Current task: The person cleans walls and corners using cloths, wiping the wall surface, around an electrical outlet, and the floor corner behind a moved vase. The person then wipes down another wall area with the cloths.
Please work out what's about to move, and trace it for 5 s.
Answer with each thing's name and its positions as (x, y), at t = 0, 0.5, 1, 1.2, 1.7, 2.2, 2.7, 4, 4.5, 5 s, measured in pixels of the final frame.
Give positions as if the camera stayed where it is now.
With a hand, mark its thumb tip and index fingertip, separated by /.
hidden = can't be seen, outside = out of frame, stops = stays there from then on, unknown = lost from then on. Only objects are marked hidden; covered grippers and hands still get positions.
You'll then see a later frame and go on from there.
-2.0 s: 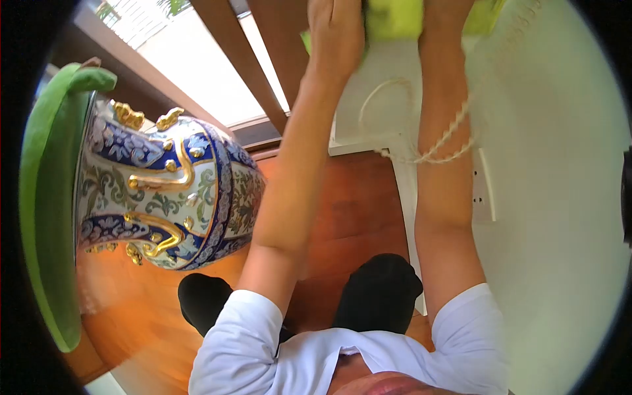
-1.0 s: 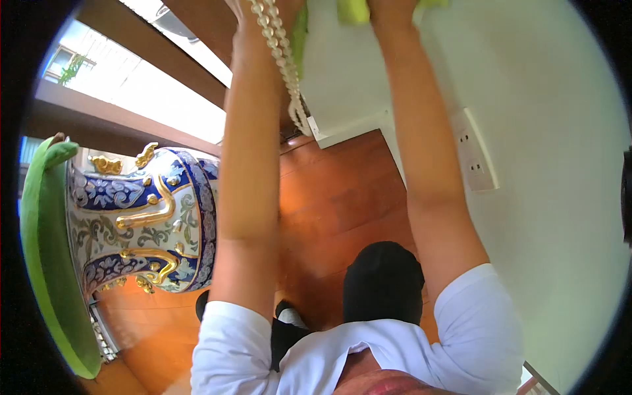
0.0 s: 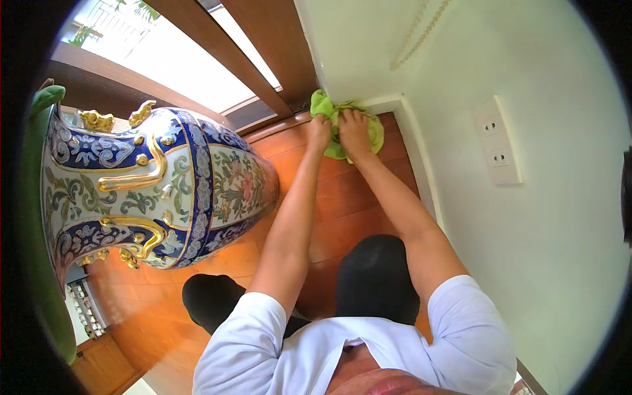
bright green cloth: (324, 109) (322, 114) (324, 108) (315, 95) (321, 112) (313, 97) (320, 102) (320, 137) (353, 112) (339, 134)
pale yellow-green cloth: (367, 130) (370, 129) (370, 118) (364, 121) (356, 126) (354, 126) (352, 125) (357, 127) (383, 117) (386, 123)
left hand: (326, 119)/(323, 120) (326, 124)/(325, 120) (327, 114)/(327, 110) (325, 106)/(325, 107) (330, 125)/(330, 126) (324, 106)/(321, 103) (320, 103)/(316, 100) (313, 128)/(314, 121) (358, 123)/(360, 121) (369, 116)/(369, 118)
right hand: (345, 126)/(344, 116) (343, 121)/(342, 115) (371, 114)/(372, 106) (364, 116)/(366, 109) (358, 116)/(353, 108) (360, 118)/(353, 107) (359, 120)/(351, 107) (363, 119)/(356, 107) (392, 109)/(396, 98) (391, 112)/(394, 98)

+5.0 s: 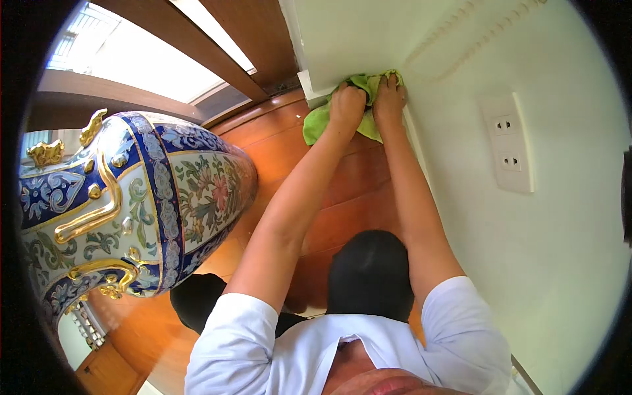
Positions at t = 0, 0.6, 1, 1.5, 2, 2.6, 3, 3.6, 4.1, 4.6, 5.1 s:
bright green cloth: (321, 118) (319, 121) (318, 121) (350, 156) (395, 139) (404, 118) (408, 129) (415, 152) (414, 151) (406, 165) (410, 149)
pale yellow-green cloth: (373, 105) (381, 127) (396, 163) (399, 190) (415, 213) (418, 219) (407, 189) (414, 215) (428, 299) (437, 248) (430, 204)
left hand: (355, 98)/(354, 100) (356, 95)/(356, 95) (352, 101)/(352, 103) (342, 148)/(346, 141) (395, 126)/(400, 119) (403, 136)/(401, 134) (404, 145)/(401, 145) (408, 168)/(407, 168) (408, 168)/(406, 167) (403, 170)/(404, 164) (406, 165)/(413, 153)
right hand: (380, 92)/(383, 77) (391, 112)/(395, 97) (407, 155)/(408, 137) (422, 182)/(420, 162) (421, 222)/(428, 203) (425, 228)/(429, 207) (417, 188)/(422, 170) (423, 227)/(430, 205) (439, 299)/(439, 283) (446, 262)/(445, 244) (412, 208)/(417, 190)

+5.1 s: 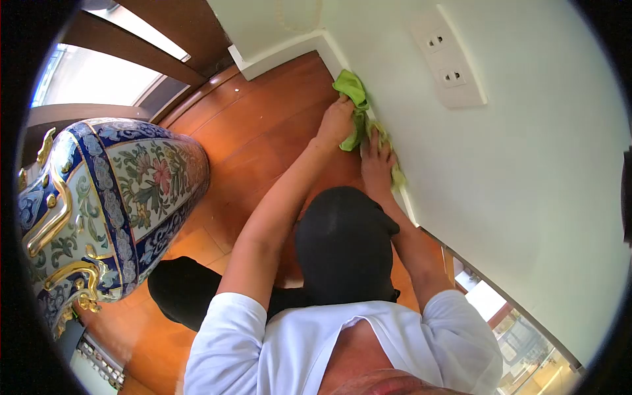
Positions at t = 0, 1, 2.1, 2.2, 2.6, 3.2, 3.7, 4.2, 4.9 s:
bright green cloth: (352, 97) (280, 48) (238, 62) (237, 61) (238, 62) (239, 61) (317, 96) (329, 103) (345, 145)
pale yellow-green cloth: (386, 150) (335, 68) (270, 88) (295, 76) (265, 119) (347, 177) (348, 114) (356, 124) (375, 161)
left hand: (351, 114)/(356, 100) (281, 63)/(281, 58) (243, 76)/(238, 70) (242, 76)/(238, 69) (243, 79)/(240, 70) (247, 78)/(242, 70) (297, 102)/(303, 77) (322, 95)/(324, 69) (333, 155)/(339, 140)
right hand: (368, 158)/(369, 138) (324, 77)/(322, 65) (286, 74)/(288, 57) (304, 68)/(311, 51) (268, 104)/(264, 101) (346, 180)/(329, 176) (335, 126)/(334, 117) (364, 148)/(365, 126) (378, 176)/(374, 155)

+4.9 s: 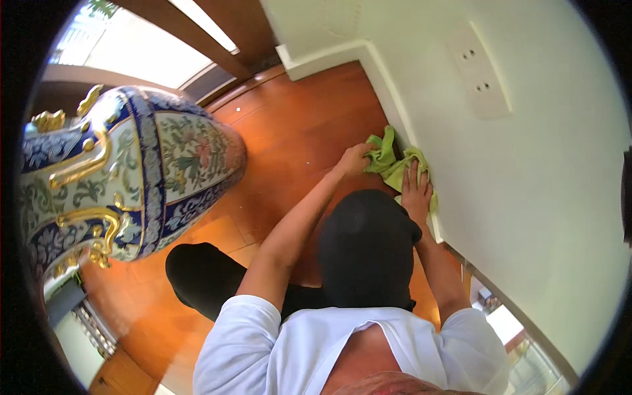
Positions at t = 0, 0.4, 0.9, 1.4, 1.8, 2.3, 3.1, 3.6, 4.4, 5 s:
bright green cloth: (381, 153) (346, 152) (260, 239) (175, 252) hidden hidden hidden hidden (135, 154) (148, 137)
pale yellow-green cloth: (407, 174) (379, 105) (302, 198) (304, 214) stops
large ornate porcelain vase: (126, 175) (126, 175) (126, 175) (126, 175) (150, 160) (152, 152) (142, 155) (136, 171) (126, 197) (128, 178)
left hand: (369, 161)/(376, 147) (333, 149)/(337, 140) (261, 230)/(260, 207) (164, 230)/(162, 222) (130, 201)/(135, 186) (130, 191)/(133, 179) (133, 182)/(137, 171) (131, 171)/(137, 160) (137, 153)/(139, 143) (149, 139)/(155, 132)
right hand: (409, 186)/(407, 165) (380, 104)/(373, 87) (306, 204)/(288, 193) (169, 61)/(183, 62) (159, 75)/(158, 96) (182, 77)/(178, 86) (180, 85)/(178, 88) (191, 105)/(191, 98) (229, 119)/(221, 102) unknown

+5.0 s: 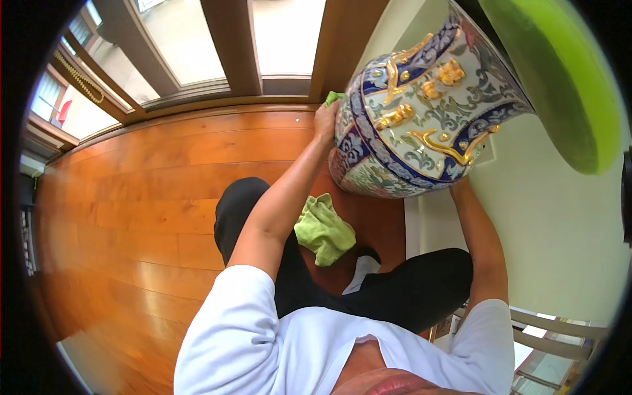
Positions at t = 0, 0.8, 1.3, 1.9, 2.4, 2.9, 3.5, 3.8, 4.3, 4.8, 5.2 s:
bright green cloth: (333, 98) (326, 106) (342, 96) (314, 131) (286, 193) (246, 256) hidden hidden hidden hidden hidden
pale yellow-green cloth: (323, 229) (323, 229) (323, 229) (323, 229) (339, 231) (304, 238) hidden hidden hidden hidden hidden
large ornate porcelain vase: (420, 118) (419, 110) (429, 119) (407, 106) (407, 106) (407, 106) (407, 106) hidden hidden hidden hidden
green plush neck pillow: (563, 79) (556, 67) (570, 83) (512, 35) (512, 35) (512, 35) (512, 35) (512, 35) hidden hidden hidden
left hand: (338, 100)/(343, 100) (327, 108)/(329, 105) (345, 101)/(346, 96) (324, 110)/(318, 112) (300, 165)/(296, 167) (220, 227)/(228, 224) unknown

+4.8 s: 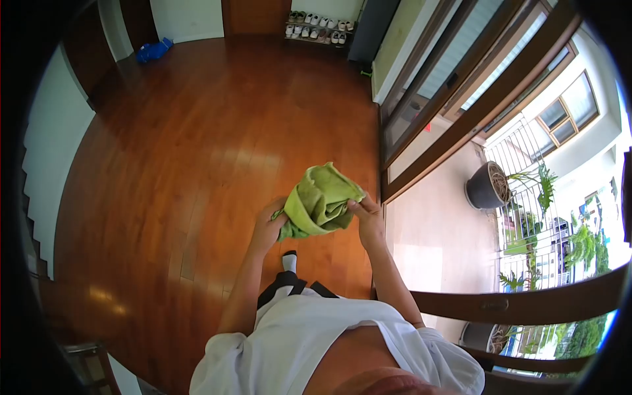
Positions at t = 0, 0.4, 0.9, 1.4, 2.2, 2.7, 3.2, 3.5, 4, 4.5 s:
bright green cloth: (289, 227) (315, 135) (332, 71) (326, 44) (328, 33) (339, 13) (335, 6) (339, 4) (342, 1) outside
pale yellow-green cloth: (324, 199) (349, 117) (345, 59) (339, 38) (355, 23) (357, 11) (356, 6) (358, 5) (362, 3) outside
left hand: (286, 213)/(293, 203) (333, 116)/(330, 105) (340, 61)/(337, 62) (334, 38)/(334, 39) (334, 28)/(334, 32) (341, 8)/(339, 10) (337, 3)/(335, 3) (341, 2)/(341, 1) (343, 1)/outside outside
right hand: (349, 201)/(347, 193) (361, 118)/(361, 114) (360, 65)/(363, 61) (339, 43)/(341, 44) (375, 20)/(373, 21) (378, 13)/(379, 15) (376, 11)/(378, 11) (377, 12)/(378, 11) (380, 9)/(381, 9) (384, 7)/(384, 7)

